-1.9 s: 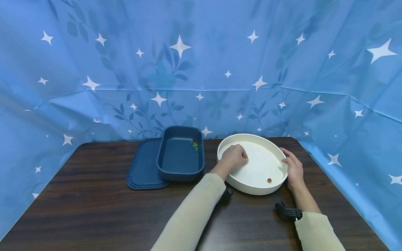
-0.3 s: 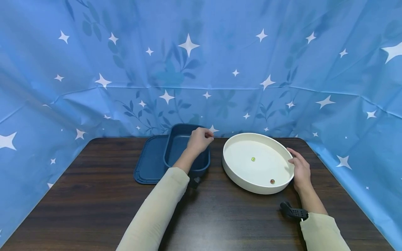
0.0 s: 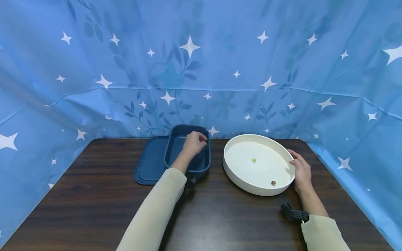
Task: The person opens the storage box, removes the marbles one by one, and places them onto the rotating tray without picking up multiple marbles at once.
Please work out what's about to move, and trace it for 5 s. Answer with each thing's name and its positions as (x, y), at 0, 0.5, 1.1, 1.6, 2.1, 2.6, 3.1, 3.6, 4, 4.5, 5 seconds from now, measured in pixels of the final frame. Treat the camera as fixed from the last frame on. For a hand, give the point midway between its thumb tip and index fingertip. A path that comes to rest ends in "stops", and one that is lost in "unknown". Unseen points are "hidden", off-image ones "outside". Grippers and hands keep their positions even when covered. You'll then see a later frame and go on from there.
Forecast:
blue-green glass marble: hidden hidden hidden hidden hidden (210, 142) (232, 143) (245, 149) (247, 153) hidden hidden
left hand: (210, 142) (205, 148) (205, 150) (206, 153) (205, 149) (215, 141) (237, 144) (249, 151) (250, 155) stops

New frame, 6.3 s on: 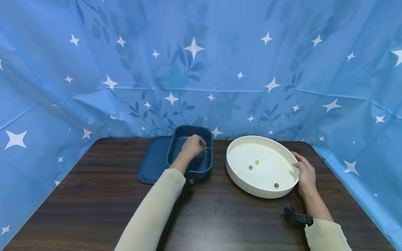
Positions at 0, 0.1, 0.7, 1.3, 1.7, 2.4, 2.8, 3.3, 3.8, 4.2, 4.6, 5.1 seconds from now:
pale green glass marble: hidden hidden hidden hidden (209, 142) (230, 144) (243, 150) (245, 158) (246, 159) (256, 165) stops
left hand: (208, 148) (207, 150) (209, 155) (210, 148) (215, 142) (240, 147) (251, 153) (252, 162) (253, 161) (252, 155) (236, 146) (217, 142)

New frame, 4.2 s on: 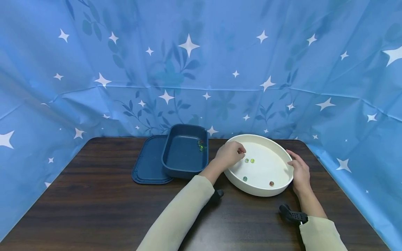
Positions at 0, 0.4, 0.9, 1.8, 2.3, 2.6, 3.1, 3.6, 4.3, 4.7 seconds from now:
green glass marble: hidden hidden hidden hidden hidden hidden hidden hidden (208, 143) (230, 143)
left hand: (248, 154) (231, 145) (213, 141) (205, 149) (204, 150) (204, 151) (204, 153) (204, 151) (212, 141) (234, 143)

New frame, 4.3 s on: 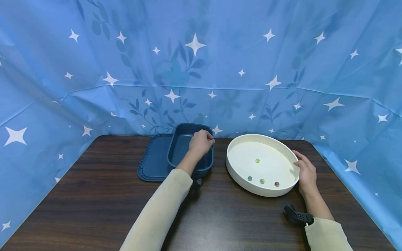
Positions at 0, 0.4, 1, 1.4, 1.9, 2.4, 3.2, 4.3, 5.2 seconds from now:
green glass marble: (213, 142) (235, 142) (248, 152) (248, 160) (248, 161) (251, 167) stops
left hand: (217, 141) (239, 142) (253, 154) (253, 161) (253, 162) (244, 149) (209, 144) (210, 150) (209, 156)

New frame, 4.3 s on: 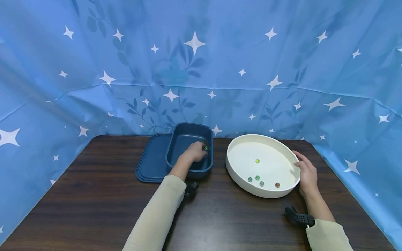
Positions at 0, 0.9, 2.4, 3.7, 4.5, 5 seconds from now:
yellow-green glass marble: (206, 148) hidden (243, 151) (251, 164) (251, 160) (251, 160)
left hand: (209, 150) (208, 156) (247, 153) (255, 165) (223, 137) (210, 142)

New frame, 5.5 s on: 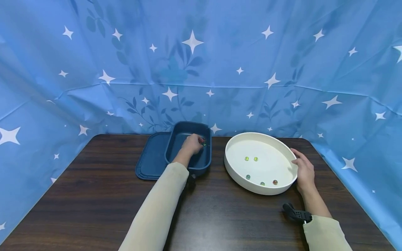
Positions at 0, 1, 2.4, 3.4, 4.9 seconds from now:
gray-green glass marble: (204, 145) hidden (248, 163) (252, 169) (252, 169)
left hand: (206, 144) (207, 144) (252, 165) (239, 146) (207, 148)

